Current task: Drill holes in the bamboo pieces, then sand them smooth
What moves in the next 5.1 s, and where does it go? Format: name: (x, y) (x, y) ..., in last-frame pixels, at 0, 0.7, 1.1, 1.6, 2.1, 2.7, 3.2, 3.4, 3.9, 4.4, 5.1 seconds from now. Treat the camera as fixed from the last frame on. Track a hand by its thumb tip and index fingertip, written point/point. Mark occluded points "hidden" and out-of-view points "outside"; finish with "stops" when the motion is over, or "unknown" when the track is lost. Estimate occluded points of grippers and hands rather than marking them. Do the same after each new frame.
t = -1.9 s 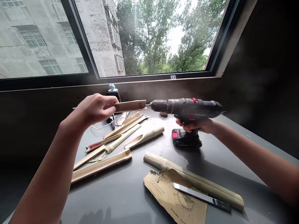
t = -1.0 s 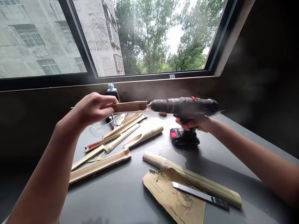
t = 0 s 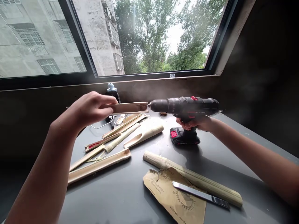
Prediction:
split bamboo half-pipe strip: (117, 108) (116, 107) (117, 107) (119, 105) (157, 152) (169, 147) (154, 138) (132, 122) (122, 101) (118, 104) (126, 120)
left hand: (111, 111)/(112, 113) (112, 110)/(114, 111) (113, 109)/(114, 111) (114, 109)/(116, 109) (166, 139)/(158, 145) (172, 138)/(171, 140) (164, 138)/(159, 138) (138, 124)/(132, 128) (119, 103)/(120, 102) (115, 104)/(116, 106) (131, 122)/(126, 127)
right hand: (187, 127)/(178, 121) (187, 127)/(176, 121) (188, 127)/(179, 122) (187, 126)/(179, 120) (189, 125)/(178, 117) (188, 124)/(178, 118) (189, 124)/(176, 115) (190, 124)/(177, 116) (190, 125)/(178, 118) (188, 126)/(181, 122) (189, 126)/(177, 120)

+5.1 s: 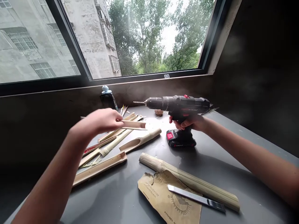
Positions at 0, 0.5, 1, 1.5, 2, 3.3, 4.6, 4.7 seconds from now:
split bamboo half-pipe strip: (119, 123) (160, 147) (140, 140) (111, 110) (110, 111) (107, 119) (116, 144) (116, 144)
left hand: (125, 126)/(120, 130) (161, 146)/(171, 136) (144, 140)/(141, 144) (108, 110)/(109, 111) (106, 111)/(108, 112) (109, 121)/(104, 125) (113, 96)/(105, 108) (118, 96)/(117, 101)

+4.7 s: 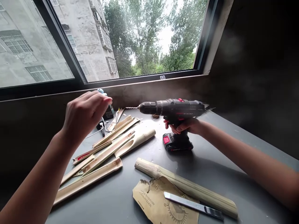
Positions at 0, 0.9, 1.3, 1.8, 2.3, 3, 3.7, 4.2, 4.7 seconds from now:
left hand: (109, 101)/(109, 106) (146, 109)/(147, 104) (144, 113)/(142, 99) (117, 117)/(116, 109) (151, 110)/(149, 104) (149, 110)/(149, 102) (152, 115)/(148, 105) (148, 113)/(147, 103) unknown

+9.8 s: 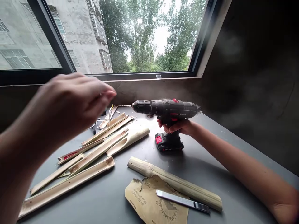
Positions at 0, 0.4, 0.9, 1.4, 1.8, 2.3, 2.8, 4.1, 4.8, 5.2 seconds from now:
left hand: (105, 100)/(108, 96) (141, 109)/(138, 104) (145, 113)/(142, 97) (136, 111)/(145, 106) (141, 110)/(141, 104) (135, 112)/(139, 113) (141, 111)/(139, 106) (139, 112)/(144, 105) (144, 111)/(145, 107) (145, 113)/(146, 94)

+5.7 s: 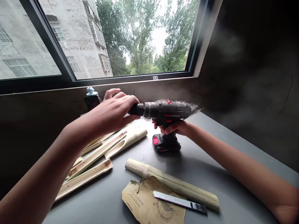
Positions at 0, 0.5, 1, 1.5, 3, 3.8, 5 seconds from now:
split bamboo half-pipe strip: (100, 152) (100, 152) (100, 152) (100, 152) (95, 146) (76, 122) (88, 131)
left hand: (139, 114)/(137, 108) (134, 115)/(138, 100) (137, 110)/(135, 112) (140, 115)/(139, 108) (104, 148)/(101, 143) (81, 127)/(82, 114) (94, 134)/(95, 129)
right hand: (168, 132)/(154, 123) (169, 131)/(154, 122) (168, 131)/(153, 122) (168, 132)/(154, 122) (166, 133)/(156, 126) (163, 132)/(157, 127) (170, 133)/(160, 127)

